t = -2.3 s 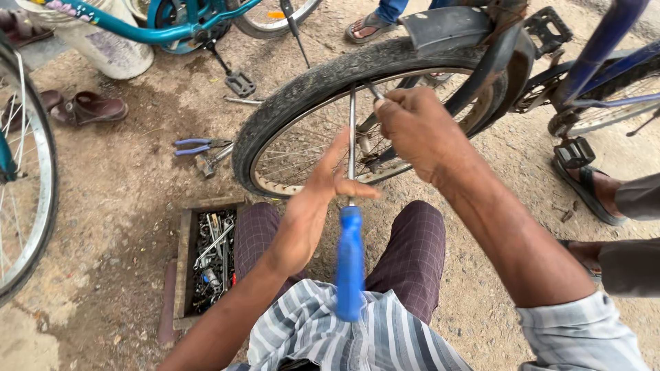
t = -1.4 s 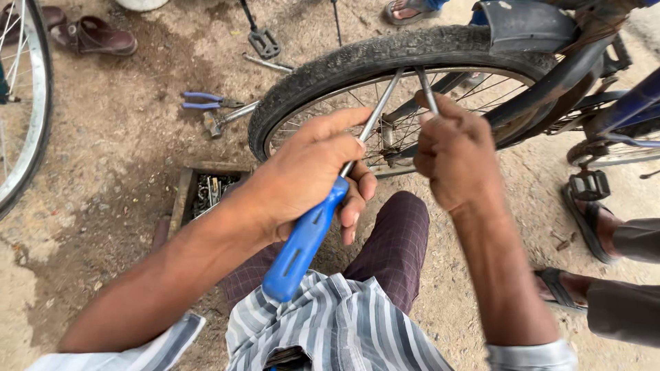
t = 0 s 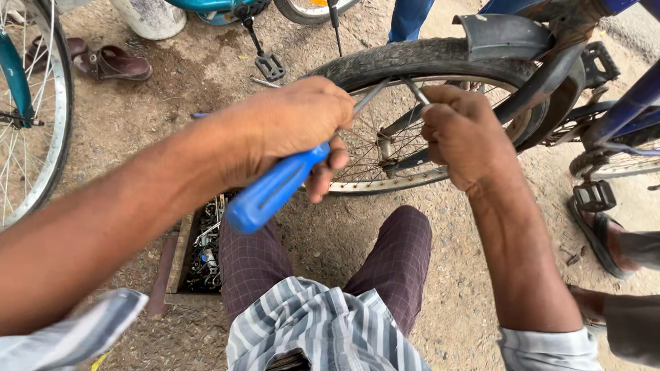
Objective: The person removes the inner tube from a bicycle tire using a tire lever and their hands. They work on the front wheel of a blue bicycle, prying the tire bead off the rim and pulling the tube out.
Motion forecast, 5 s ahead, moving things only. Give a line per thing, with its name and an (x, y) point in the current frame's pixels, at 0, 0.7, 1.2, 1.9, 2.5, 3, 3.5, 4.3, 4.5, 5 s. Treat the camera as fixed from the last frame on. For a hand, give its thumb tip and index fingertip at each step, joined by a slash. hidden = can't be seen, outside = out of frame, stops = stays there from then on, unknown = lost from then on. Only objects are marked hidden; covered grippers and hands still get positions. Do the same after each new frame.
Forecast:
blue-handled screwdriver: (315, 153) (409, 194) (407, 174) (398, 177) (403, 189) (423, 183) (433, 186) (489, 171) (425, 190) (505, 223)
metal tire lever: (419, 95) (420, 106) (429, 106) (421, 96) (426, 89) (439, 88) (431, 92) (438, 113) (442, 111) (380, 104)
blue bicycle's front wheel with black tire: (390, 124) (390, 124) (390, 124) (390, 124) (390, 124) (390, 124) (402, 120) (411, 122) (405, 124) (387, 115)
left hand: (347, 119)/(353, 125) (411, 166)/(398, 134) (414, 161)/(405, 133) (418, 133)/(411, 112) (436, 107)/(436, 105) (453, 108)/(454, 103) (433, 109)/(429, 110) (433, 120)/(429, 99) (431, 119)/(427, 101) (382, 112)/(372, 93)
right hand: (429, 117)/(420, 102) (421, 132)/(423, 97) (433, 134)/(436, 105) (420, 128)/(412, 136) (423, 136)/(416, 140) (411, 201)/(459, 165) (425, 216)/(439, 194) (500, 192)/(495, 192) (430, 216)/(430, 210) (525, 245)/(532, 222)

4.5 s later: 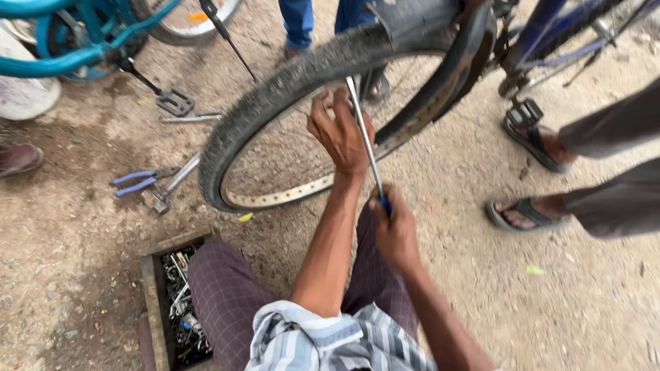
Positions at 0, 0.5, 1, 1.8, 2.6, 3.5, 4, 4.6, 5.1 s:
blue-handled screwdriver: (375, 175) (457, 178) (473, 113) (469, 30) outside outside outside outside outside
metal tire lever: (360, 95) (298, 110) (275, 104) (293, 119) (292, 109) (315, 144) (326, 145) (317, 141) (324, 157)
blue bicycle's front wheel with black tire: (332, 117) (308, 116) (291, 112) (301, 114) (281, 113) (282, 144) (291, 143) (293, 135) (297, 145)
left hand: (353, 106)/(342, 91) (303, 117)/(285, 103) (277, 112)/(260, 101) (308, 139)/(280, 107) (307, 114)/(256, 95) (326, 155)/(289, 126) (338, 152)/(311, 129) (321, 149)/(308, 138) (336, 160)/(308, 140)
right hand: (389, 198)/(387, 192) (481, 192)/(479, 168) (483, 161)/(487, 133) (543, 37)/(542, 18) outside outside outside outside outside

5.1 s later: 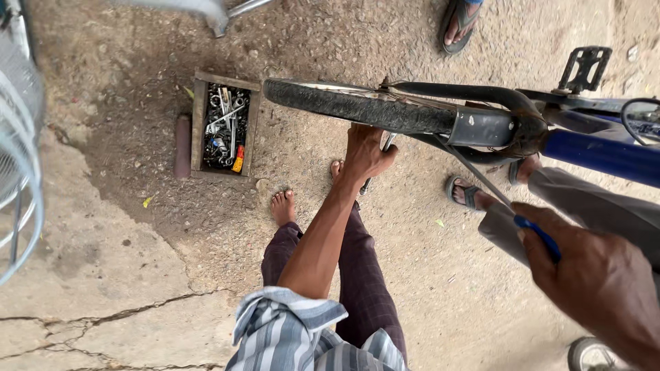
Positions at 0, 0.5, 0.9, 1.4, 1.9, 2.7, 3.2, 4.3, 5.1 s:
blue-handled screwdriver: (505, 201) (487, 196) (487, 191) (421, 180) (386, 166) (376, 175) (371, 182) (313, 234) (294, 229)
metal tire lever: (389, 141) (378, 128) (383, 125) (380, 120) (373, 124) (363, 140) (365, 148) (422, 202) (416, 207)
blue bicycle's front wheel with black tire: (376, 107) (376, 98) (377, 97) (378, 93) (372, 98) (411, 111) (415, 135) (409, 181) (403, 182)
left hand: (394, 149)/(387, 120) (387, 128)/(382, 103) (381, 125)/(378, 119) (381, 117)/(375, 107) (375, 120)/(372, 112) (392, 141)/(378, 134) (453, 118)/(423, 146) (460, 146)/(425, 177) (448, 151)/(411, 181)
right hand: (530, 242)/(527, 219) (496, 230)/(504, 212) (491, 225)/(497, 205) (412, 204)/(425, 190) (379, 172)/(377, 176) (372, 160)/(357, 155) (373, 169)/(355, 172) (300, 264)/(300, 253) (270, 258)/(277, 261)

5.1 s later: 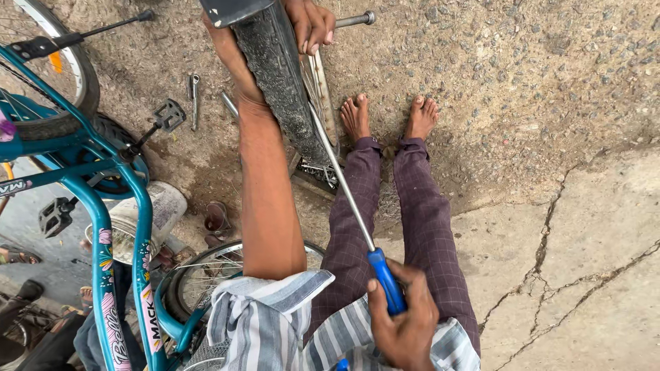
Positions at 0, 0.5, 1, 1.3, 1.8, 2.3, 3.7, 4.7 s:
blue-handled screwdriver: (363, 229) (376, 261) (376, 237) (408, 148) (355, 109) (399, 203) (381, 195) (344, 69)
metal tire lever: (349, 22) (352, 44) (300, 66) (297, 82) (307, 63) (318, 42) (273, 31) (277, 45)
blue bicycle's front wheel with black tire: (289, 82) (295, 93) (261, 91) (266, 95) (284, 97) (286, 68) (244, 50) (260, 49)
left hand: (197, 26)/(294, 52) (226, 65)/(305, 87) (196, 81)/(275, 97) (196, 93)/(271, 112) (224, 75)/(285, 70) (197, 12)/(274, 5) (151, 20)/(229, 16) (156, 21)/(226, 4)
right hand: (374, 280)/(393, 263) (401, 322)/(405, 300) (424, 262)/(421, 246) (455, 162)/(441, 148) (360, 84)/(359, 92) (419, 241)/(424, 220) (422, 235)/(425, 220) (362, 35)/(364, 44)

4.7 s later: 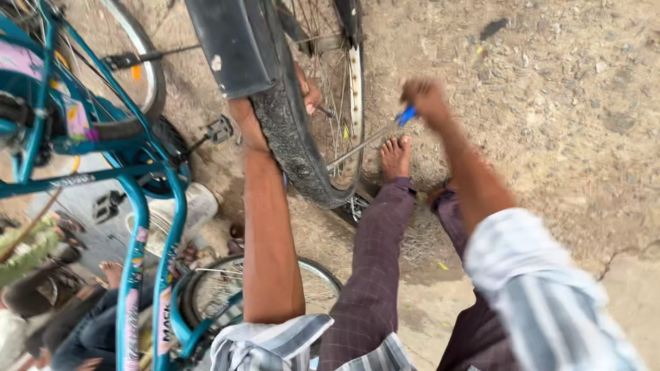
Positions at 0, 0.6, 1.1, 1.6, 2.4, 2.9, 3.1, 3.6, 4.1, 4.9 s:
blue-handled screwdriver: (384, 131) (522, 115) (506, 50) stops
metal tire lever: (324, 111) hidden hidden hidden (387, 61) (364, 52) (366, 48) (386, 18) (339, 5) (371, 107)
blue bicycle's front wheel with black tire: (307, 113) (289, 66) (293, 108) (286, 123) (267, 106) (308, 111) (313, 87) (327, 83) (326, 72) (355, 105)
left hand: (220, 85)/(284, 71) (285, 63)/(246, 64) (327, 86)/(287, 77) (315, 152)/(288, 141) (296, 147)/(263, 134) (271, 103)/(212, 112) (270, 10)/(207, 49) (302, 141)/(263, 154) (300, 91)/(257, 109) (394, 108)/(348, 109)
right hand: (406, 90)/(406, 98) (510, 152)/(523, 121) (352, 105)/(354, 80) (384, 78)/(381, 74) (370, 70)/(377, 68) (342, 41)/(352, 55) (344, 24)/(349, 39) outside/(376, 6) outside (389, 100)/(359, 83)

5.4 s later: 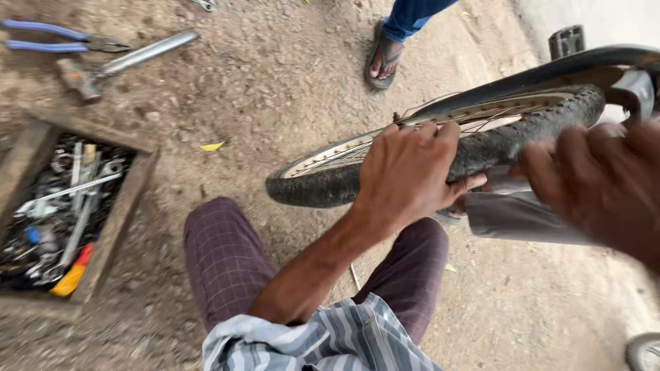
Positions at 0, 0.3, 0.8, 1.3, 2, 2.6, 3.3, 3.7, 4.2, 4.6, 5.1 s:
metal tire lever: (499, 171) (530, 158) (527, 147) (524, 136) (548, 121) (525, 123) (369, 178) (453, 147) (483, 148) (467, 158) (433, 99)
blue bicycle's front wheel with black tire: (438, 149) (430, 133) (436, 138) (437, 126) (450, 137) (450, 117) (438, 121) (451, 140) (398, 120) (389, 119) (431, 119)
left hand: (478, 189)/(433, 153) (475, 173)/(453, 137) (448, 131)/(445, 124) (396, 142)/(376, 94) (500, 134)/(461, 84) (505, 124)/(453, 92) (440, 118)/(435, 70) (456, 118)/(437, 67) (254, 136)/(219, 122) (255, 127)/(228, 113) (367, 85)/(336, 54)
right hand: (520, 179)/(566, 165) (528, 181)/(576, 182) (475, 165)/(479, 173) (529, 145)/(539, 140) (607, 144)/(616, 126) (579, 108)/(573, 81) (366, 171)/(367, 170) (458, 134)/(447, 133) (490, 140)/(467, 135) (467, 143)/(456, 141) (444, 115)/(456, 121)

